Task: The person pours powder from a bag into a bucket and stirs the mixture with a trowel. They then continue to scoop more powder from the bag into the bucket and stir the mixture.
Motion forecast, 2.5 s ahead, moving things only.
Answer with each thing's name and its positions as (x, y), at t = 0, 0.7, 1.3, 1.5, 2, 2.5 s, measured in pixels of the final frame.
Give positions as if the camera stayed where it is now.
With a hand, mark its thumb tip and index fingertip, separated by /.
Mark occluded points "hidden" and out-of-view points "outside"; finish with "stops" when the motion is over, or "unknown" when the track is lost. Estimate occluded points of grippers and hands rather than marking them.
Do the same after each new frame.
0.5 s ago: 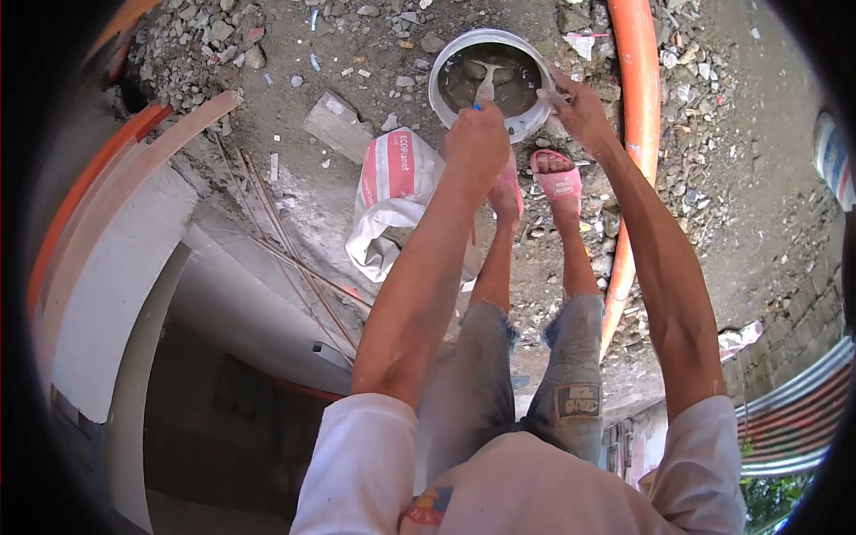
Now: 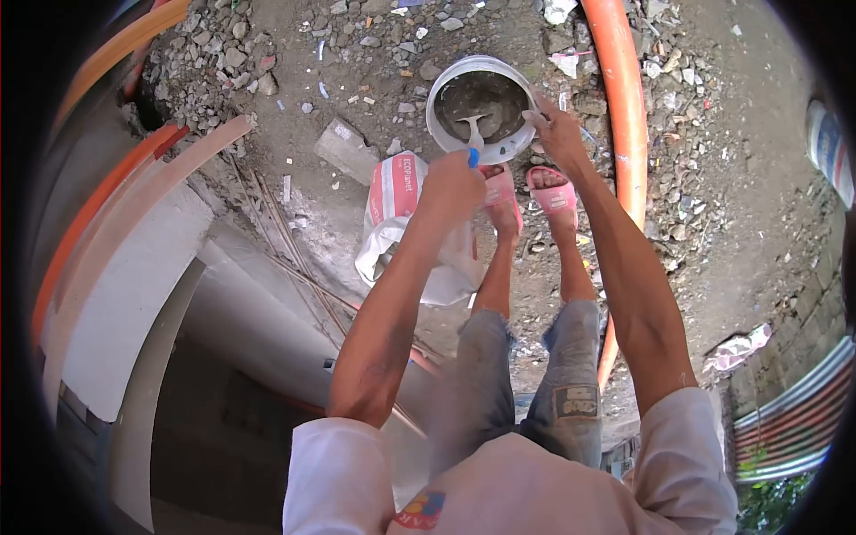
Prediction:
trowel with blue handle: (475, 142) (477, 127) (486, 117) (462, 129) (493, 112) (488, 86)
white plastic bucket: (481, 110) (482, 108) (484, 108) (484, 107) (484, 93) (482, 91)
left hand: (472, 171)/(465, 159) (471, 157)/(469, 146) (479, 139)/(480, 144) (452, 159)/(450, 152) (488, 128)/(493, 135) (488, 109)/(483, 106)
right hand: (524, 114)/(531, 91) (525, 115)/(532, 90) (526, 121)/(534, 89) (531, 128)/(529, 83) (530, 84)/(514, 46) (521, 123)/(533, 81)

